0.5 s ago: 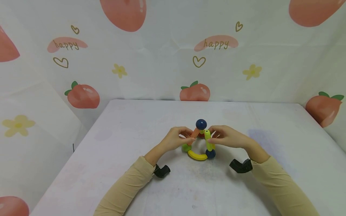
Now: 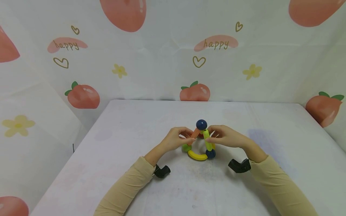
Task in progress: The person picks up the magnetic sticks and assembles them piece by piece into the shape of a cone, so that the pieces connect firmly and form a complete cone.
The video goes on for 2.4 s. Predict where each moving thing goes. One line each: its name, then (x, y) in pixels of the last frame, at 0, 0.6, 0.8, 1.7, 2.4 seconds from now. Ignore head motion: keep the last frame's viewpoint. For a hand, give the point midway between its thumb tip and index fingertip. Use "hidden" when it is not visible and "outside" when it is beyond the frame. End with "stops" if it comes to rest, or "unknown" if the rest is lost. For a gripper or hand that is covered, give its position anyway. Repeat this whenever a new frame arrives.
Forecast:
colorful magnetic stick and ball cone: (200, 142) (200, 143) (200, 142) (201, 139) (202, 130)
right hand: (205, 140) (204, 141) (204, 143) (207, 143) (208, 133)

